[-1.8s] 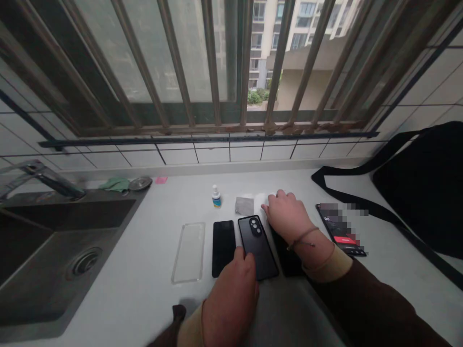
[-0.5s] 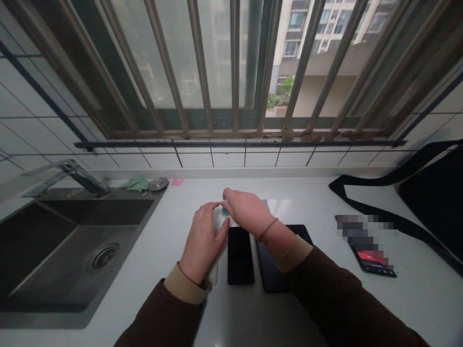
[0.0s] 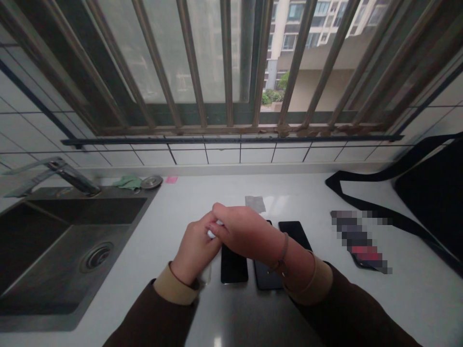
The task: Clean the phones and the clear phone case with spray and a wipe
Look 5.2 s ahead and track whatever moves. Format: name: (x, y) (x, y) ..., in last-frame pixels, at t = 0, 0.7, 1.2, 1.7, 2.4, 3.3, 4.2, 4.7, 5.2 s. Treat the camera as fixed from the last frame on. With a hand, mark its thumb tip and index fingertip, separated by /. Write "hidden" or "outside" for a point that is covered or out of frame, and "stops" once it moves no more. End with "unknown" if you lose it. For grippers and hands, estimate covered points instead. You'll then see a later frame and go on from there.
small white spray bottle with blue and yellow label: (211, 232) (208, 219) (210, 218) (209, 222) (209, 232) (227, 209) (225, 210) (226, 212) hidden
small clear bottle cap: hidden (277, 193) (281, 197) (279, 204) stops
gray cleaning wipe: (255, 203) (255, 203) (255, 203) (250, 204) (219, 222) (212, 207) (208, 215) (208, 211) (208, 211)
left hand: (220, 229)/(225, 225) (224, 220)/(220, 214) (223, 215)/(219, 210) (227, 218)/(225, 213) (221, 224)/(220, 224) (209, 207)/(212, 197) (212, 212)/(215, 204) (192, 205)/(210, 199) (190, 204)/(209, 199)
right hand: (210, 225)/(217, 223) (274, 193)/(278, 191) (277, 200)/(283, 196) (257, 205)/(255, 209) (228, 222)/(224, 221) (231, 192)/(227, 193) (223, 216)/(214, 195) (225, 213)/(217, 201) (225, 212)/(216, 200)

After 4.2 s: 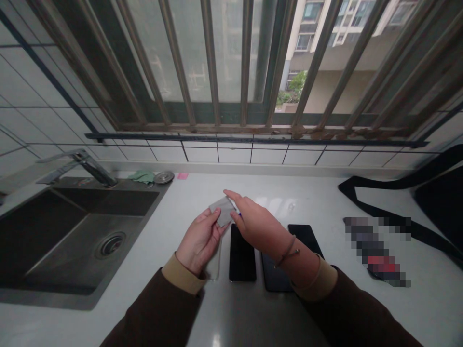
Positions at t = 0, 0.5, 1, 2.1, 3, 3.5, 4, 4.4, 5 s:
small white spray bottle with blue and yellow label: (235, 208) (236, 210) hidden (247, 200) (255, 203) hidden hidden hidden hidden
gray cleaning wipe: (223, 211) (223, 207) (223, 207) (226, 212) (229, 215) (230, 212) (241, 200) (239, 206) (233, 208)
clear phone case: (213, 263) (213, 263) (213, 263) (213, 263) (213, 263) (213, 263) (208, 250) (212, 232) (226, 230)
left hand: (223, 209)/(226, 202) (203, 201)/(221, 196) (201, 200)/(221, 196) (216, 205)/(225, 203) (224, 209)/(228, 205) (218, 203)/(224, 199) (201, 223)/(193, 222) (207, 213)/(207, 215) (214, 204)/(235, 202)
right hand: (233, 214)/(225, 193) (235, 211)/(228, 199) (236, 210)/(227, 198) (240, 199)/(243, 184) (252, 192)/(262, 177) (237, 201)/(236, 212) (246, 191)/(241, 197) (243, 194)/(240, 203) (240, 192)/(233, 200)

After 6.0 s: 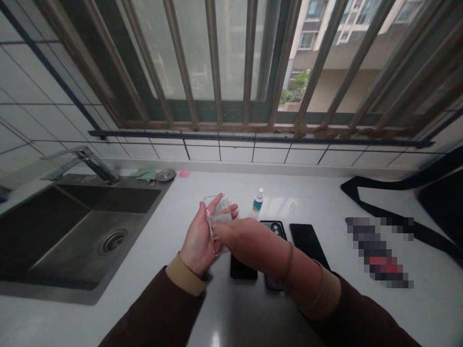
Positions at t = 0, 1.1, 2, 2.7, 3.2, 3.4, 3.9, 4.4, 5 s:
gray cleaning wipe: (219, 223) (212, 233) (225, 215) (221, 235) (232, 201) (228, 205) (235, 195) (217, 220) (222, 224)
clear phone case: (218, 222) (216, 221) (219, 225) (214, 217) (236, 244) (231, 250) (227, 236) (195, 216) (190, 216)
left hand: (204, 202)/(221, 196) (203, 201)/(221, 197) (208, 203)/(224, 199) (195, 201)/(215, 195) (243, 219)/(254, 224) (238, 214)/(249, 222) (224, 207)/(231, 211) (177, 202)/(188, 203) (165, 207)/(174, 190)
right hand: (224, 237)/(214, 241) (221, 238)/(218, 243) (228, 230)/(224, 233) (223, 225)/(222, 234) (241, 199)/(236, 202) (238, 203)/(234, 206) (244, 194)/(238, 195) (223, 221)/(222, 226) (228, 213)/(224, 220)

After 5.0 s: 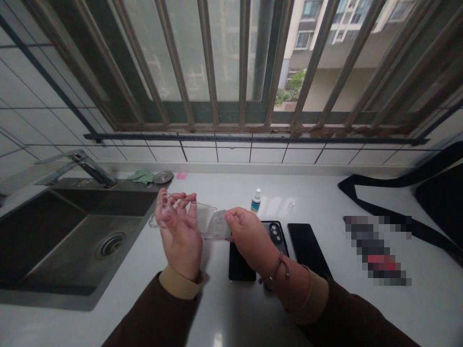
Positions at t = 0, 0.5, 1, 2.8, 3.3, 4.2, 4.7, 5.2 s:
gray cleaning wipe: (219, 226) (246, 185) (214, 208) (214, 242) (220, 205) (220, 223) (220, 237) (219, 214)
clear phone case: (185, 219) (214, 229) (224, 249) (208, 228) (231, 250) (180, 222) (179, 221) (220, 247)
left hand: (160, 211)/(169, 193) (187, 197)/(218, 195) (222, 211)/(243, 216) (180, 205)/(208, 199) (211, 204)/(235, 209) (124, 217)/(165, 197) (140, 206)/(178, 189) (205, 202)/(230, 200)
right hand: (225, 215)/(221, 222) (253, 188)/(246, 189) (226, 212)/(218, 215) (221, 244)/(214, 249) (226, 220)/(217, 209) (223, 215)/(215, 216) (226, 220)/(220, 227) (224, 218)/(220, 218)

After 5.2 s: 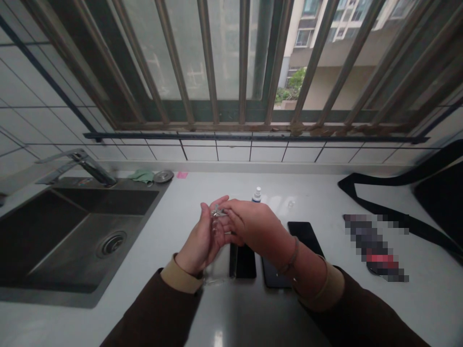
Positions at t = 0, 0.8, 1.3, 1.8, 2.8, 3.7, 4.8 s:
gray cleaning wipe: (219, 212) (222, 205) (217, 221) (251, 219) (243, 343) (233, 335) (226, 256)
clear phone case: (220, 245) (221, 245) (203, 220) (205, 240) (212, 234) stops
black phone with light edge: (243, 258) (243, 258) (243, 258) (243, 258) (244, 250) (247, 244) (227, 240)
left hand: (205, 200)/(230, 198) (220, 206)/(223, 212) (185, 201)/(189, 202) (214, 208)/(209, 215) (238, 222)/(240, 224) (222, 206)/(237, 209) (210, 212)/(235, 220)
right hand: (224, 216)/(220, 216) (228, 208)/(216, 205) (227, 219)/(217, 222) (248, 206)/(241, 210) (238, 330)/(228, 342) (231, 325)/(223, 330) (229, 286)/(218, 275)

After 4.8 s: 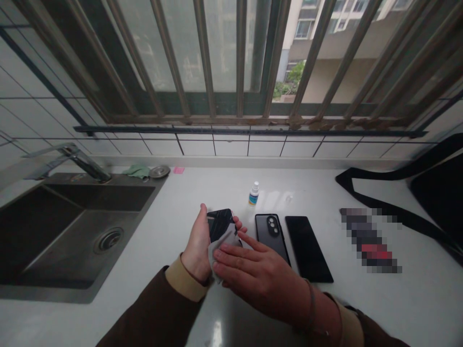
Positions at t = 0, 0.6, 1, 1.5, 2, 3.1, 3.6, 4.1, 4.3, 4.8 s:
gray cleaning wipe: (223, 251) (241, 226) (244, 233) (244, 232) (237, 228) (247, 217) (246, 214) (233, 230) (235, 224) (247, 219)
black phone with light edge: (223, 234) (237, 236) (243, 242) (242, 241) (237, 238) (242, 242) (242, 240) (218, 221) (228, 229) (243, 237)
left hand: (206, 207)/(232, 215) (236, 214)/(249, 212) (241, 220)/(246, 222) (240, 219)/(247, 221) (226, 212)/(252, 217) (228, 212)/(250, 213) (228, 212)/(250, 214) (199, 207)/(226, 202) (212, 209)/(236, 206) (222, 212)/(246, 208)
right hand: (226, 280)/(214, 269) (242, 251)/(233, 233) (248, 238)/(242, 232) (248, 239)/(241, 239) (238, 259)/(228, 244) (244, 243)/(234, 224) (241, 242)/(236, 218) (236, 256)/(225, 237) (243, 245)/(231, 224) (258, 234)/(243, 214)

